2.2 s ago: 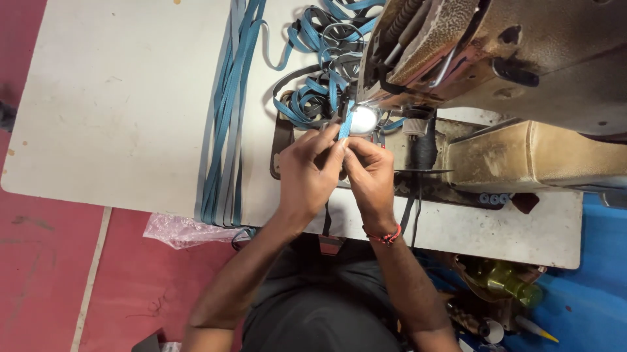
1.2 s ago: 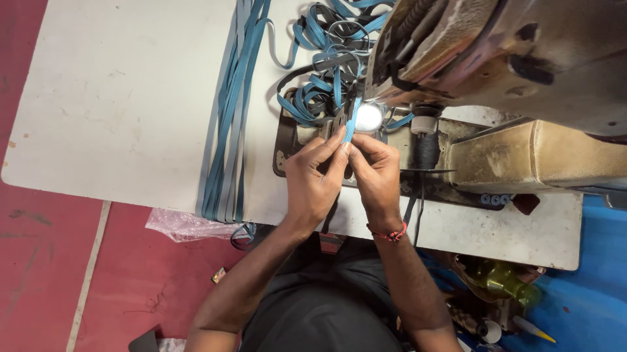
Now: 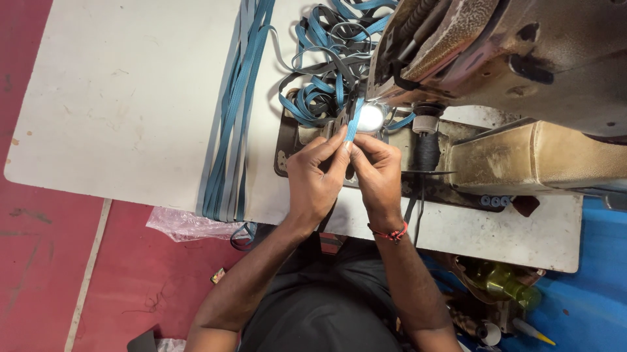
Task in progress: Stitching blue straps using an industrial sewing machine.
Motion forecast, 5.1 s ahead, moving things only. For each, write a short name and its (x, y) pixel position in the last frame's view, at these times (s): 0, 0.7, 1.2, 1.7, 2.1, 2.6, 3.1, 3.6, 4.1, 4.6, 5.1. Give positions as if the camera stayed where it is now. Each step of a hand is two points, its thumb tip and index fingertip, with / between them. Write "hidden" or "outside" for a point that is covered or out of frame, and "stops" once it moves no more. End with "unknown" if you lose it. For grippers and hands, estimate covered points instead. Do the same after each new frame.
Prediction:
blue strap: (353, 128) (353, 128) (353, 128) (352, 128) (352, 128) (352, 128) (352, 128) (352, 128) (356, 117) (360, 102) (360, 102)
black fabric tape: (328, 215) (323, 222) (321, 225) (322, 225) (322, 225) (322, 223) (321, 225) (321, 226) (325, 226) (334, 191) (335, 180)
left hand: (347, 147)/(346, 124) (346, 147)/(347, 124) (347, 147)/(346, 124) (346, 147)/(346, 124) (346, 148)/(346, 124) (346, 147)/(346, 125) (346, 148)/(348, 125) (345, 148)/(346, 125) (351, 131)/(349, 126) (292, 97)/(295, 96) (266, 42)/(277, 28)
right hand: (347, 144)/(338, 136) (348, 144)/(337, 137) (348, 144)/(338, 137) (347, 144)/(337, 137) (347, 144)/(337, 138) (347, 144)/(338, 138) (347, 145)/(338, 139) (348, 145)/(338, 138) (350, 144)/(339, 135) (350, 150)/(346, 137) (347, 166)/(349, 151)

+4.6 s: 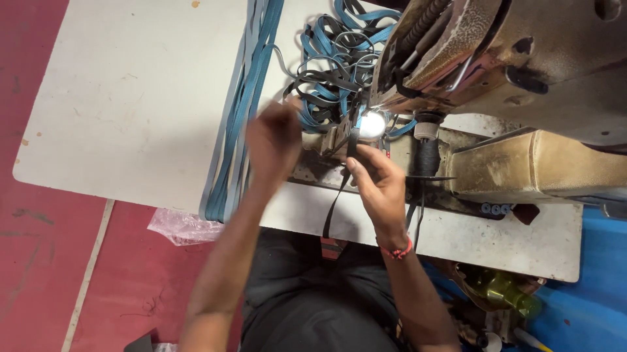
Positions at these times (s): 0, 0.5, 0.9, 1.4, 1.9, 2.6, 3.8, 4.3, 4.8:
blue strap: hidden hidden hidden (306, 115) (272, 142) (350, 160) (354, 134) stops
black fabric tape: (335, 200) (336, 190) (337, 184) (332, 226) (332, 226) (331, 211) (328, 230) stops
left hand: (294, 108)/(297, 107) (269, 54)/(280, 40) (280, 11)/(284, 8) (304, 37)/(313, 14) (268, 20)/(285, 18) (359, 138)/(344, 133) (348, 151)/(348, 130) stops
right hand: (350, 160)/(347, 147) (348, 177)/(349, 162) (345, 183)/(345, 166) (294, 169)/(293, 139) (291, 250)/(289, 248) (351, 160)/(339, 159) (350, 151)/(338, 147) stops

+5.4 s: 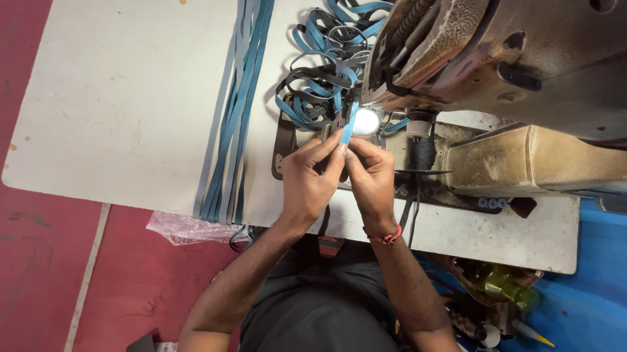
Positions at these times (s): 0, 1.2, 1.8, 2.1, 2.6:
black fabric tape: (325, 220) (329, 208) (341, 208) (345, 210) (352, 210)

